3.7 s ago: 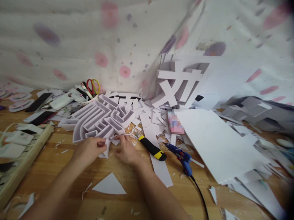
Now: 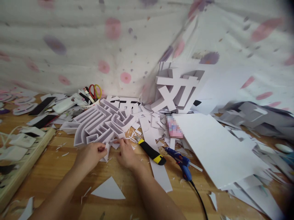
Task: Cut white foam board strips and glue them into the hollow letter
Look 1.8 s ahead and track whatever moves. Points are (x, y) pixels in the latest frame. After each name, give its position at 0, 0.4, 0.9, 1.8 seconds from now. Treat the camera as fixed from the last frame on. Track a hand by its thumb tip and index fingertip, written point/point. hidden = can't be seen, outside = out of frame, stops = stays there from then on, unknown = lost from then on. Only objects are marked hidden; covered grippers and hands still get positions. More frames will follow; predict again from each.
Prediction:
small white foam board piece: (107, 151) (105, 151) (105, 150) (114, 164)
left hand: (105, 150)/(106, 150) (101, 147)/(102, 144) (98, 145)/(103, 145) (110, 157)/(121, 159)
right hand: (122, 155)/(114, 144) (123, 149)/(117, 143) (112, 144)/(114, 145) (136, 150)/(135, 147)

